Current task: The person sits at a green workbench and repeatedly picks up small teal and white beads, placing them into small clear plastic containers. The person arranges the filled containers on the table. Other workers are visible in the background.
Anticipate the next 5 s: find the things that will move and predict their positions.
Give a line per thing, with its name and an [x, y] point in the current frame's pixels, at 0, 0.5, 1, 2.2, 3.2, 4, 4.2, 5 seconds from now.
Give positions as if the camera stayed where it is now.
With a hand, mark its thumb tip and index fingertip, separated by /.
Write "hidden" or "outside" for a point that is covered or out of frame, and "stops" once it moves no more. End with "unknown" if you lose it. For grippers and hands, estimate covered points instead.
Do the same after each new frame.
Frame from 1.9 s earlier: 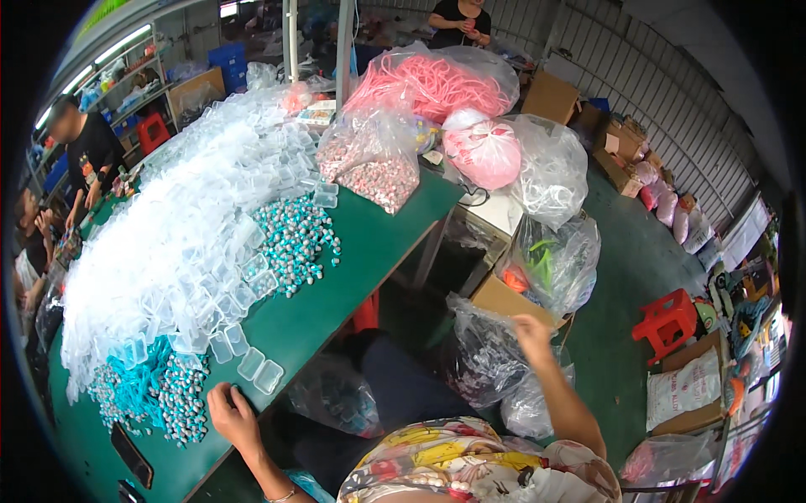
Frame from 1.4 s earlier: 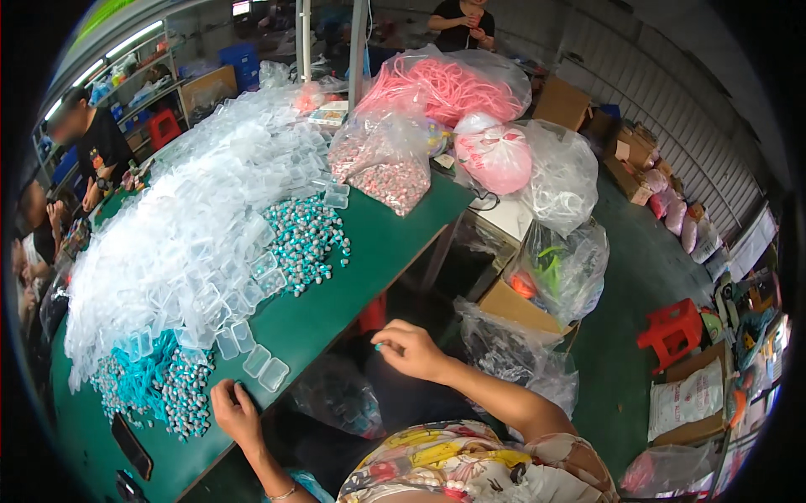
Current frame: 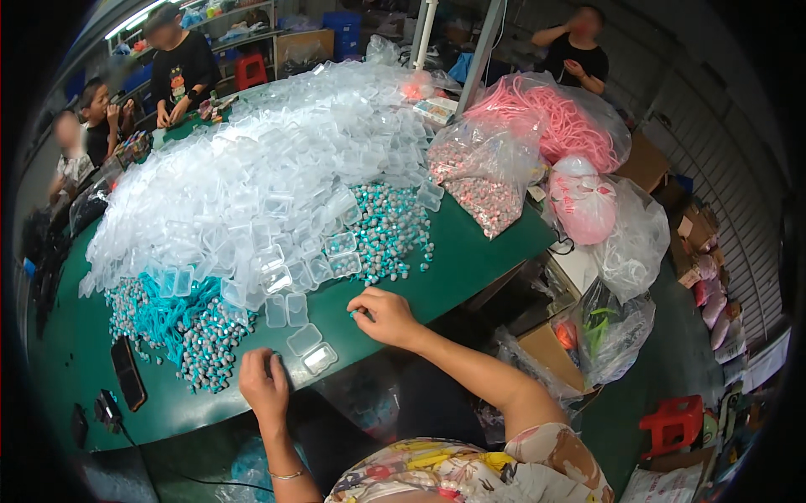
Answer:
teal and white bead: [353, 314] hidden hidden hidden hidden [360, 307] [336, 345] [327, 350]
teal and white bead: hidden hidden hidden hidden hidden [287, 349] [294, 350] [320, 355]
left hand: [272, 358]/[269, 354] [264, 350]/[260, 345] [271, 342]/[260, 336] [264, 339]/[253, 335] [268, 340]/[254, 336] [285, 353]/[278, 347] [316, 356]/[310, 351] [326, 363]/[306, 343]
right hand: [357, 315]/[353, 310] [350, 310]/[345, 304] [333, 293]/[331, 291] [332, 291]/[328, 290] [337, 296]/[334, 294] [361, 312]/[355, 304] [339, 345]/[335, 340] [333, 342]/[327, 340]

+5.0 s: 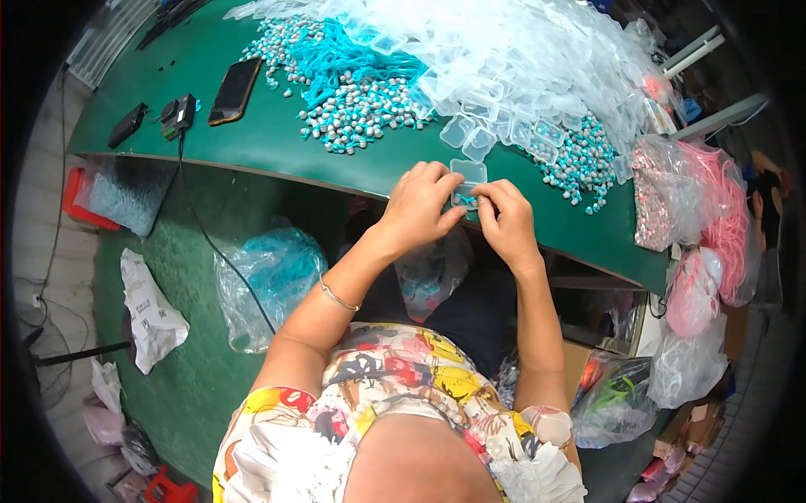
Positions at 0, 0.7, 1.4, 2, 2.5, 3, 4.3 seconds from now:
coiled teal cord: hidden [402, 66] [405, 64] [464, 186] [461, 193] [455, 195] [464, 199]
right hand: [481, 198]/[478, 193] [414, 75]/[410, 73] [413, 71]/[407, 65] [478, 190]/[474, 180] [477, 197]/[474, 185] [473, 199]/[464, 190] [502, 194]/[496, 185]

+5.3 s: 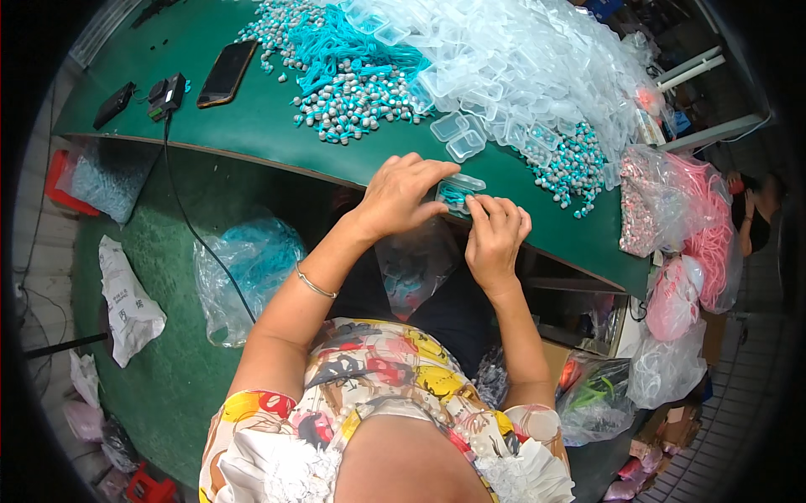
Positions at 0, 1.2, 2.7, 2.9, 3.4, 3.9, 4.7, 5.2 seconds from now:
clear hinged plastic case: [457, 136] [457, 136] [457, 136] [457, 136] [457, 136] [457, 136] [457, 136] [460, 172]
teal and white bead: hidden hidden [417, 159] [427, 168] [429, 171] [431, 170] [443, 172] [440, 178]
teal and white bead: hidden hidden hidden hidden hidden [505, 174] [491, 173] [454, 191]
left hand: [440, 208]/[455, 168] [441, 208]/[439, 190] [413, 157]/[413, 149] [421, 165]/[424, 157] [424, 169]/[426, 162] [426, 172]/[426, 166] [439, 173]/[438, 165] [444, 183]/[441, 175]
right hand: [476, 221]/[471, 199] [451, 209]/[456, 195] [544, 170]/[543, 166] [528, 174]/[529, 165] [523, 156]/[531, 139] [497, 177]/[500, 159] [494, 179]/[498, 174] [463, 191]/[465, 188]

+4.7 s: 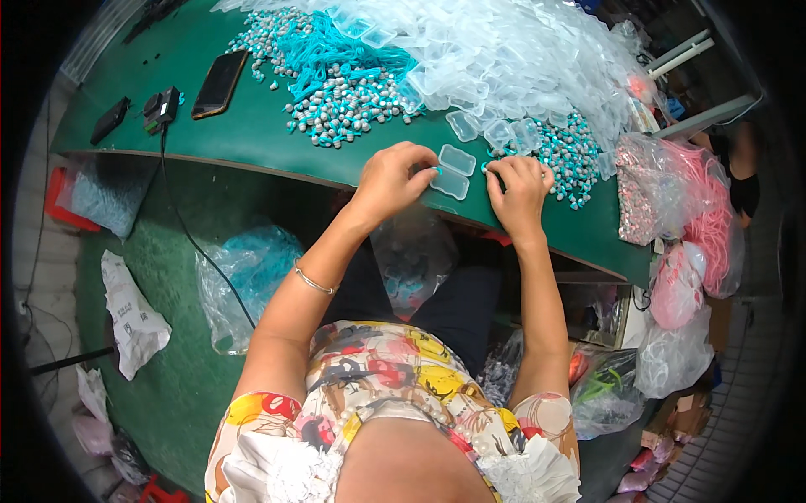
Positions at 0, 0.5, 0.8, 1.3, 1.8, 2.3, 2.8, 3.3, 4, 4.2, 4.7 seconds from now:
clear hinged plastic case: [453, 171] [454, 169] [452, 170] [442, 171] [438, 173] [437, 172] [438, 173] [439, 177] [446, 215] [444, 258] hidden
teal and white bead: [485, 169] [449, 188] [449, 190] [445, 187] [445, 188] hidden hidden hidden hidden hidden hidden
coiled teal cord: hidden hidden hidden hidden [372, 72] [444, 171] [438, 180] [438, 184] hidden hidden hidden
left hand: [433, 171]/[432, 163] [439, 181]/[435, 174] [437, 193]/[439, 169] [431, 195]/[433, 163] [432, 198]/[429, 168] [428, 196]/[428, 165] [426, 196]/[426, 165] [432, 196]/[432, 159] [438, 218]/[428, 209] [444, 257]/[442, 242] [411, 121]/[402, 118]
right hand: [489, 175]/[492, 170] [458, 188]/[459, 185] [457, 191]/[457, 190] [452, 134]/[450, 127] [386, 74]/[376, 68] [458, 178]/[460, 170] [457, 172]/[455, 160] [453, 177]/[456, 159] [472, 151]/[479, 133] [497, 139]/[502, 122] [513, 157]/[511, 145]

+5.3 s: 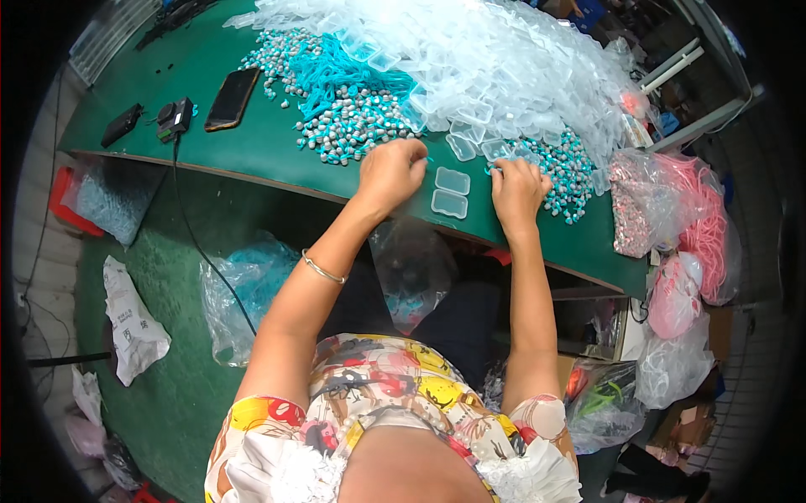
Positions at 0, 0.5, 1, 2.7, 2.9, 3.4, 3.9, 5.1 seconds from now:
clear hinged plastic case: [451, 192] [451, 192] [451, 192] [421, 182] stops
teal and white bead: [429, 160] [437, 200] hidden [417, 196] [418, 196] [417, 199] hidden hidden
teal and white bead: [490, 169] [455, 203] [450, 204] [429, 197] [429, 197] [428, 201] hidden hidden
coiled teal cord: hidden hidden hidden [404, 94] [408, 92] [428, 177] [413, 197] [425, 193]
left hand: [422, 161]/[421, 156] [440, 203]/[438, 197] [440, 217]/[444, 188] [419, 209]/[413, 181] stops
right hand: [495, 170]/[498, 166] [459, 208]/[462, 206] [458, 208]/[461, 207] [419, 101]/[413, 93] [419, 97]/[416, 93] [440, 187]/[440, 175] [430, 204]/[424, 195] [440, 184]/[436, 176]

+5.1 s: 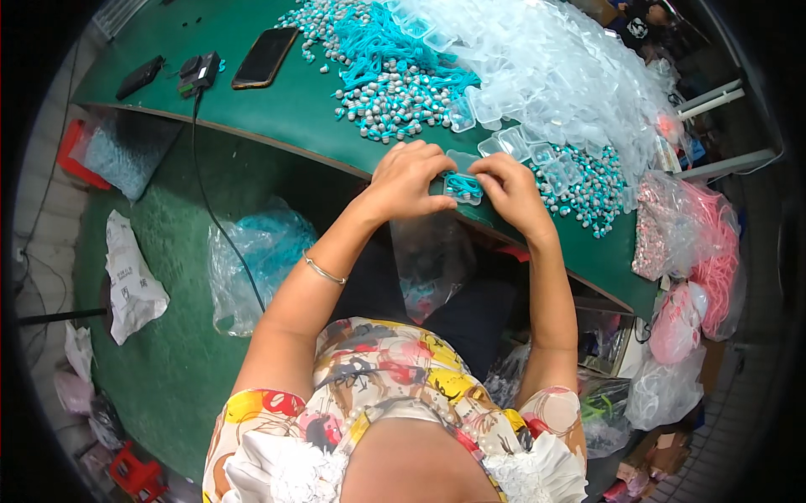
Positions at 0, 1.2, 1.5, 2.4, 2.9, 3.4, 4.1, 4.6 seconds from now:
left hand: [449, 204]/[450, 172] [451, 205]/[452, 173] [449, 205]/[465, 184] [451, 201]/[453, 169] [446, 194]/[439, 176] [438, 183]/[437, 180] [440, 204]/[445, 184] [436, 212]/[446, 185]
right hand: [479, 178]/[476, 169] [481, 176]/[487, 159] [487, 178]/[491, 168] [484, 188]/[487, 182] [478, 191]/[482, 188] [477, 193]/[481, 191] [474, 194]/[477, 191] [473, 197]/[474, 188]

